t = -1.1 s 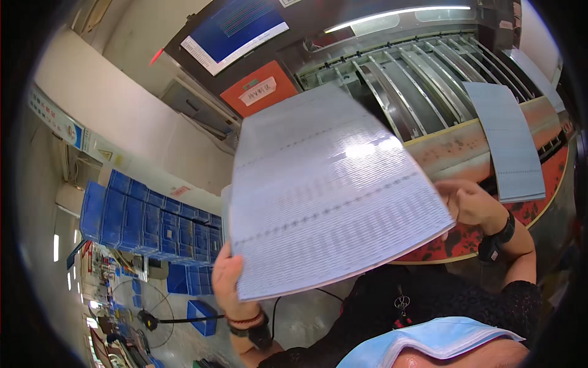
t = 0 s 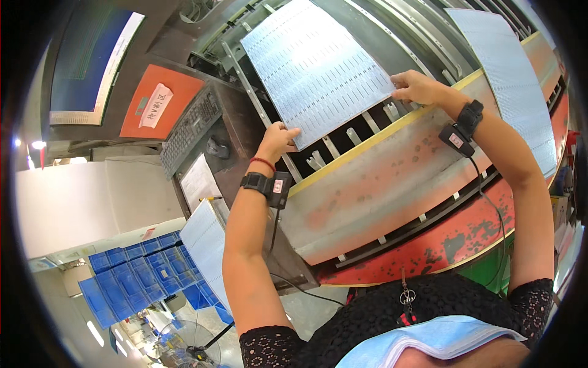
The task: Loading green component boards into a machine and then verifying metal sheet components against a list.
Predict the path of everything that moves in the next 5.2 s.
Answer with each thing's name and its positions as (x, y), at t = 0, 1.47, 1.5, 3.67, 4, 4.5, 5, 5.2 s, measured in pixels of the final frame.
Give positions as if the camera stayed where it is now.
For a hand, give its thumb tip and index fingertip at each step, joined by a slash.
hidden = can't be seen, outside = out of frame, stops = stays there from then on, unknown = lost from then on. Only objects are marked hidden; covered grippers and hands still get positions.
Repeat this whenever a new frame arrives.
left hand: (299, 129)/(295, 130) (309, 150)/(296, 145) (309, 149)/(296, 146) (352, 130)/(322, 88) (365, 110)/(342, 103) (377, 114)/(346, 98) stops
right hand: (393, 96)/(395, 96) (397, 103)/(394, 94) (398, 103)/(394, 94) (415, 98)/(410, 104) (408, 101)/(408, 101) (402, 106)/(402, 104) stops

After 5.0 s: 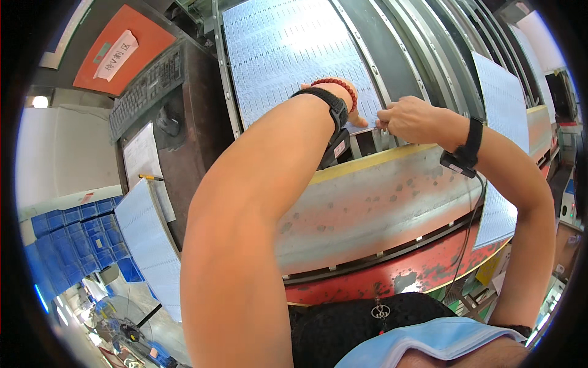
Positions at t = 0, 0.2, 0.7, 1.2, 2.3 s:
white slotted circuit board panel: (294, 60) (294, 57) (297, 60) (328, 72) (328, 72)
stack of white circuit board panels: (503, 138) (503, 138) (503, 138) (503, 138) (509, 169)
left hand: (364, 130)/(332, 106) (362, 130)/(330, 108) (344, 125)/(315, 100) (349, 90)/(316, 69) (470, 236)/(464, 235)
right hand: (390, 131)/(391, 128) (387, 129)/(392, 127) (506, 161)/(498, 140) (515, 245)/(519, 235) (519, 220)/(515, 216)

